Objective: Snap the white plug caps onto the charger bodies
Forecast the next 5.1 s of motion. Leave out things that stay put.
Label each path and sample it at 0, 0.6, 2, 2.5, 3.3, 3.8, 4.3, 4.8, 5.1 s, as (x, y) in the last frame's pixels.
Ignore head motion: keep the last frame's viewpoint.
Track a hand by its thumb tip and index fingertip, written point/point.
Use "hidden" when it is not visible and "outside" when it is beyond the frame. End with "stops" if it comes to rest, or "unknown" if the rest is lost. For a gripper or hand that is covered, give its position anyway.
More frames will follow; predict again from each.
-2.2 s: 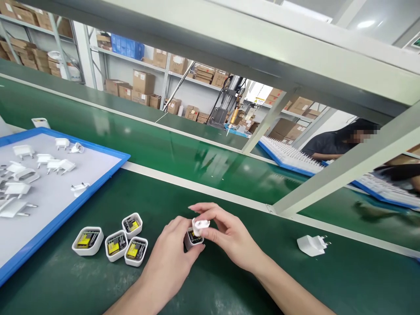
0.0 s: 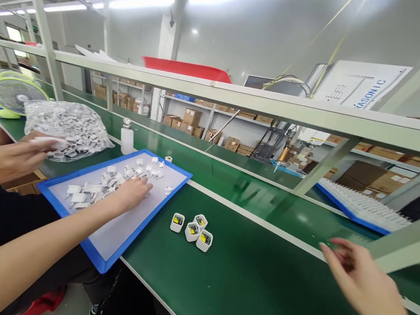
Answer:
white charger body: (204, 241) hidden (245, 284) (243, 284) hidden hidden outside stops
white plug cap: hidden (217, 237) (251, 292) (248, 289) hidden hidden outside stops
white charger body: (169, 160) (169, 160) (169, 160) (169, 160) (169, 160) (169, 160) (169, 160) (252, 221) (247, 251)
white plug cap: hidden hidden hidden hidden hidden (161, 208) (269, 225) (271, 229) (265, 241)
left hand: (144, 193)/(147, 193) (227, 240)/(225, 226) (249, 280)/(245, 274) (248, 279)/(243, 275) (162, 193)/(160, 189) (169, 210)/(166, 212) (241, 214)/(237, 210) (262, 227)/(259, 224) (255, 259)/(250, 249)

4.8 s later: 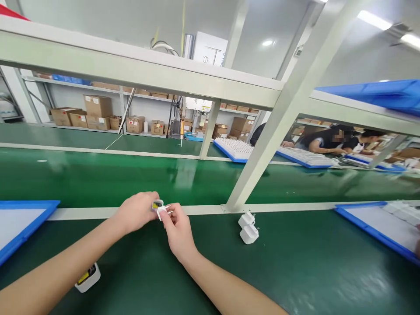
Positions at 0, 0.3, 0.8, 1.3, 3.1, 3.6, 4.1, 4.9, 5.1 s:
white charger body: (157, 206) (130, 260) (107, 261) (100, 260) hidden hidden hidden hidden hidden
white plug cap: (163, 212) (146, 240) (139, 248) (141, 248) hidden hidden hidden hidden hidden
white charger body: (72, 268) (72, 268) (72, 268) (72, 268) (72, 268) (84, 272) (89, 270) (94, 262) (129, 268)
white plug cap: hidden hidden hidden hidden hidden hidden outside (115, 225) (129, 216)
left hand: (158, 212)/(157, 210) (148, 262)/(141, 254) (145, 260)/(135, 258) (144, 261)/(134, 256) outside unknown
right hand: (161, 210)/(163, 216) (141, 242)/(145, 245) (140, 247)/(146, 255) (140, 246)/(146, 254) unknown

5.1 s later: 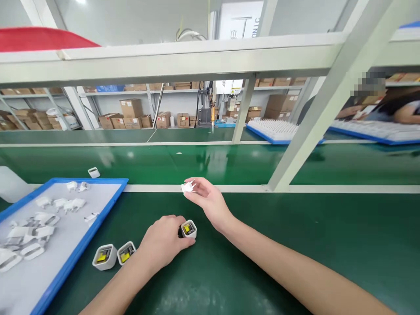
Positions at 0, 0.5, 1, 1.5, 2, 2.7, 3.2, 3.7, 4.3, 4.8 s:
white charger body: (189, 229) (207, 238) (212, 240) (215, 241) (222, 243) (220, 236) hidden hidden hidden (360, 215)
white plug cap: (188, 186) (219, 234) (226, 236) (229, 234) (236, 240) (227, 230) hidden hidden hidden (371, 212)
white charger body: (94, 172) (94, 172) (94, 172) (94, 172) (94, 172) (94, 172) (94, 172) (94, 172) (94, 172) (196, 170)
white plug cap: hidden hidden hidden hidden hidden hidden hidden hidden (191, 219) (215, 193)
left hand: (189, 237)/(184, 237) (202, 241)/(199, 241) (204, 241)/(200, 239) (207, 242)/(200, 241) (213, 247)/(203, 244) (214, 251)/(204, 247) (207, 231)/(204, 232) (194, 219)/(201, 219) (196, 215)/(190, 204) (199, 174)/(195, 170)
right hand: (185, 194)/(187, 185) (206, 237)/(202, 224) (201, 236)/(197, 224) (204, 230)/(198, 225) (207, 232)/(208, 235) (210, 234)/(210, 243) unknown

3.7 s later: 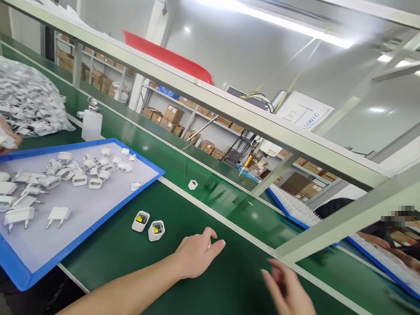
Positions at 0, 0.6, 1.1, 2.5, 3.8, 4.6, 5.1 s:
white charger body: (193, 185) (193, 185) (218, 200) (213, 237) (221, 238) hidden hidden
white plug cap: hidden (211, 237) (235, 229) (214, 246) (227, 243) hidden hidden
white charger body: (156, 230) (156, 230) (156, 230) (156, 230) (156, 230) (156, 230) (162, 222)
white plug cap: hidden hidden hidden hidden hidden (79, 204) (64, 208)
left hand: (223, 240)/(218, 243) (221, 237)/(211, 225) (218, 204)/(215, 198) (206, 256)/(207, 255) (213, 259)/(212, 238) (214, 245)/(213, 241) (70, 206)/(74, 204)
right hand: (268, 274)/(271, 266) (207, 240)/(208, 241) (236, 225)/(229, 226) (213, 243)/(213, 249) (229, 241)/(229, 247) unknown

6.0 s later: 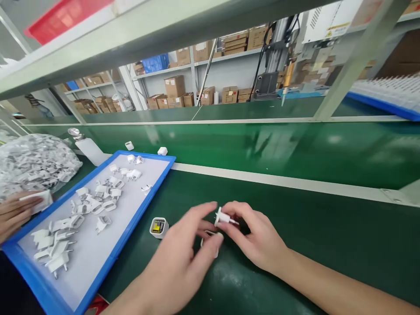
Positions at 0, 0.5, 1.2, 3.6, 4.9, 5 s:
white plug cap: (223, 218) (223, 225) (212, 238) hidden hidden hidden
left hand: (217, 236)/(215, 207) (217, 257)/(212, 244) (215, 259)/(211, 245) (114, 245)/(124, 231) (237, 228)/(233, 211) (232, 240)/(225, 214)
right hand: (221, 220)/(222, 217) (218, 227)/(217, 225) (204, 240)/(202, 246) (285, 170)/(294, 159) (241, 222)/(230, 213) (239, 219)/(228, 206)

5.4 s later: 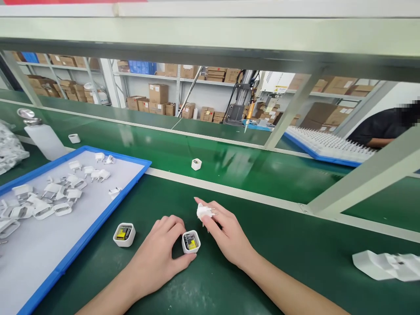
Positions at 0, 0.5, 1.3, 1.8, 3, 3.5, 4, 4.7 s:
white charger body: (191, 242) (186, 241) (182, 243) (182, 243) hidden hidden hidden hidden
white plug cap: (205, 212) (189, 232) (187, 239) (188, 239) hidden hidden hidden hidden
white charger body: (196, 164) (196, 164) (196, 164) (196, 164) (196, 164) (209, 201) (221, 234) (212, 248)
white plug cap: hidden hidden hidden (54, 241) (54, 241) (67, 232) (78, 223) (172, 239)
left hand: (190, 252)/(187, 245) (189, 247)/(188, 241) (197, 256)/(182, 244) (197, 254)/(180, 243) (189, 252)/(192, 246) (79, 258)/(88, 246) (80, 213)/(83, 224) (177, 229)/(174, 244)
right hand: (202, 214)/(195, 219) (190, 234)/(183, 232) (186, 241)/(191, 246) (188, 238)/(193, 248) unknown

